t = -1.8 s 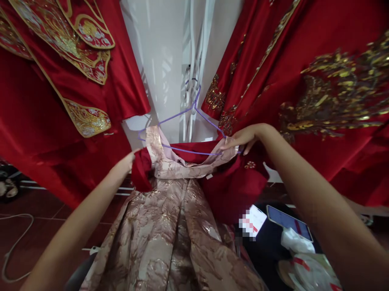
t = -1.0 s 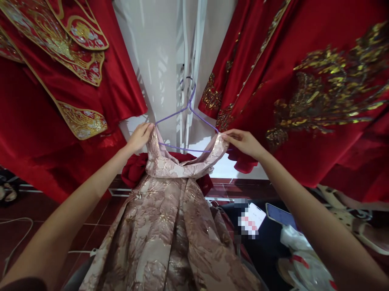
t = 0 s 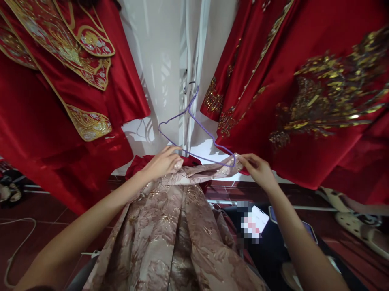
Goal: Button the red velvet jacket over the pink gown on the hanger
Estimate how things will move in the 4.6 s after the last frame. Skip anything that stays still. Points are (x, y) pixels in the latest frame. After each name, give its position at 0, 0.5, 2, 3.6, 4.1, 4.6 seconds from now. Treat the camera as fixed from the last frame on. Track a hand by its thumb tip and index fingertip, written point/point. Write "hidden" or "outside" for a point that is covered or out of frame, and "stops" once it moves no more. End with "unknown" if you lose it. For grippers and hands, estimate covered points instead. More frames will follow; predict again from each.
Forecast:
red velvet jacket: (139, 166) (139, 166) (139, 166) hidden hidden (167, 153)
pink brocade gown: (171, 226) (174, 227) (173, 223) (171, 215) (172, 212) (169, 214)
left hand: (178, 161)/(180, 163) (188, 165)/(187, 167) (133, 141)/(136, 140) unknown
right hand: (240, 160)/(238, 159) (241, 159)/(240, 159) (220, 133)/(220, 132) stops

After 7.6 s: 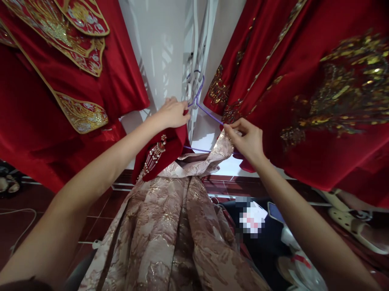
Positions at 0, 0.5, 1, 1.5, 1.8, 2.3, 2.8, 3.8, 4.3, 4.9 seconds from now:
red velvet jacket: (163, 150) (155, 148) (176, 143) (196, 141) (192, 145) (192, 151) stops
pink brocade gown: (172, 225) (170, 221) (170, 227) (174, 228) (175, 234) stops
purple wire hanger: (197, 108) (197, 110) (196, 110) (198, 106) (197, 104) (198, 100) stops
left hand: (191, 116)/(187, 114) (169, 125)/(160, 129) (172, 125)/(168, 132) (173, 128)/(171, 133) (174, 129)/(171, 132) (182, 148)/(174, 133) (181, 140)/(179, 138) (188, 153)/(184, 145) (189, 153)/(188, 143) (191, 148)/(188, 145)

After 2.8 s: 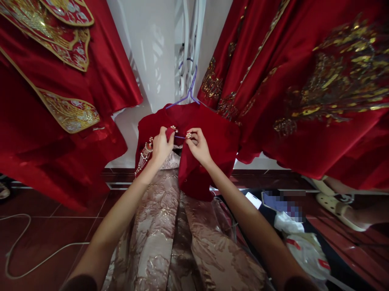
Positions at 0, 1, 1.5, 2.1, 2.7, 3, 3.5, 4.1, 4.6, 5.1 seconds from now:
left hand: (175, 136)/(173, 134) (183, 148)/(178, 141) (183, 149)/(182, 138) (185, 143)/(183, 141) (184, 144)/(183, 142) (183, 145)/(184, 143) (183, 145)/(184, 144) (184, 144)/(183, 142) (183, 140)/(184, 139) (184, 140)/(185, 139)

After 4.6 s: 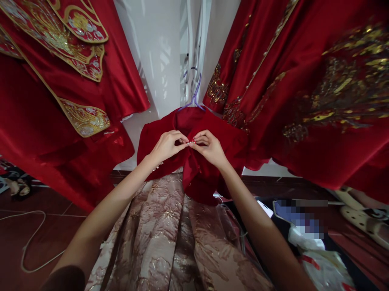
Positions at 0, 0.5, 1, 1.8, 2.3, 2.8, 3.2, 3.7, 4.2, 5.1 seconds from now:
left hand: (188, 145)/(189, 144) (189, 145)/(191, 143) (178, 164)/(171, 155) (152, 177)/(155, 177) (196, 190)/(194, 192) (194, 186)/(195, 180) (171, 165)/(167, 159) (162, 163)/(157, 158) (162, 162)/(160, 156) (164, 172)/(160, 166)
right hand: (191, 146)/(197, 140) (189, 144)/(195, 137) (190, 163)/(197, 150) (191, 173)/(195, 163) (219, 161)/(220, 164) (205, 172)/(210, 168) (197, 179)/(193, 172) (176, 165)/(173, 159) (166, 158)/(163, 155) (173, 163)/(170, 156)

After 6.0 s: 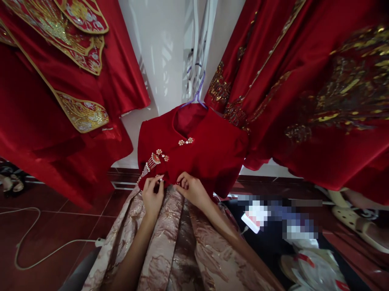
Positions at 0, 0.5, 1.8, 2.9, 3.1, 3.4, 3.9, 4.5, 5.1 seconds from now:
left hand: (163, 182)/(164, 176) (162, 183)/(161, 180) (163, 182)/(161, 177) (162, 181)/(160, 175) (162, 182)/(161, 176) (162, 183)/(162, 178) (163, 183)/(164, 179) (170, 185)/(168, 183) (167, 187)/(166, 181)
right hand: (176, 185)/(178, 182) (180, 177)/(182, 178) (166, 178)/(167, 178) (167, 179)/(165, 177) (167, 179)/(167, 176) (167, 180)/(166, 176) (167, 181)/(167, 177) (175, 186)/(174, 180) (176, 185)/(175, 180)

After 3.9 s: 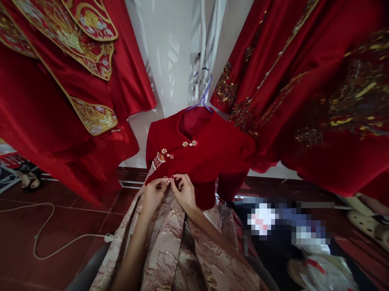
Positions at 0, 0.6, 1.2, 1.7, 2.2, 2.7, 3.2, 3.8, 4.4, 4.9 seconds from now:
left hand: (169, 184)/(170, 179) (177, 186)/(174, 183) (174, 188)/(173, 182) (175, 186)/(173, 183) (177, 186)/(177, 182) (172, 158)/(172, 156) (174, 161)/(171, 163) (179, 166)/(180, 164) (193, 150)/(193, 145) (193, 148)/(193, 148)
right hand: (174, 182)/(173, 177) (181, 187)/(180, 181) (182, 186)/(182, 180) (182, 187)/(180, 181) (179, 190)/(181, 181) (190, 189)/(190, 186) (198, 189)/(198, 187) (200, 189)/(198, 187) (212, 188)/(203, 191) (204, 184)/(200, 192)

